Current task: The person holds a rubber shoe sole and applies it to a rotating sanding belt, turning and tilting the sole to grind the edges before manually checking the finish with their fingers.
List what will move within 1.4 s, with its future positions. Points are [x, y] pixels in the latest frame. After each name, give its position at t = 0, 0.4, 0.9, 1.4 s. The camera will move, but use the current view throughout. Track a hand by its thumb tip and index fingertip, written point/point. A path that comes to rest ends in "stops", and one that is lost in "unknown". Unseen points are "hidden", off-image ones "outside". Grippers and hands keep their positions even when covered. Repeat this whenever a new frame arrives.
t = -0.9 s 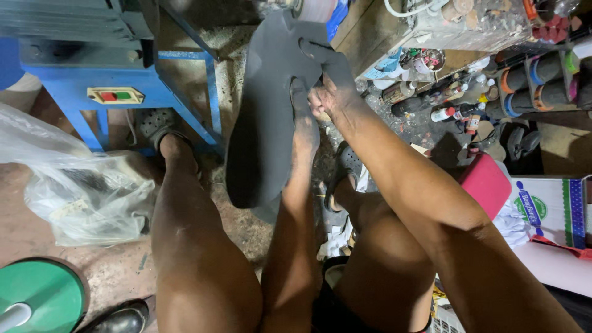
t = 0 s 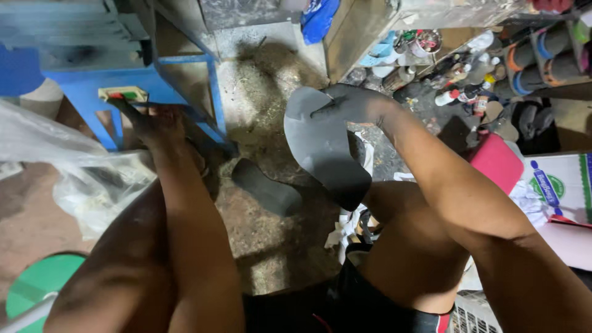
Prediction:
dark gray rubber shoe sole: [322, 148] [299, 136] [292, 135] [298, 127]
left hand: [114, 99]/[135, 92] [198, 102]/[208, 87] [278, 56]/[278, 30] [268, 26]/[278, 33]
right hand: [318, 120]/[312, 114] [298, 110]/[296, 101] [305, 73]/[297, 73] [323, 51]/[313, 73]

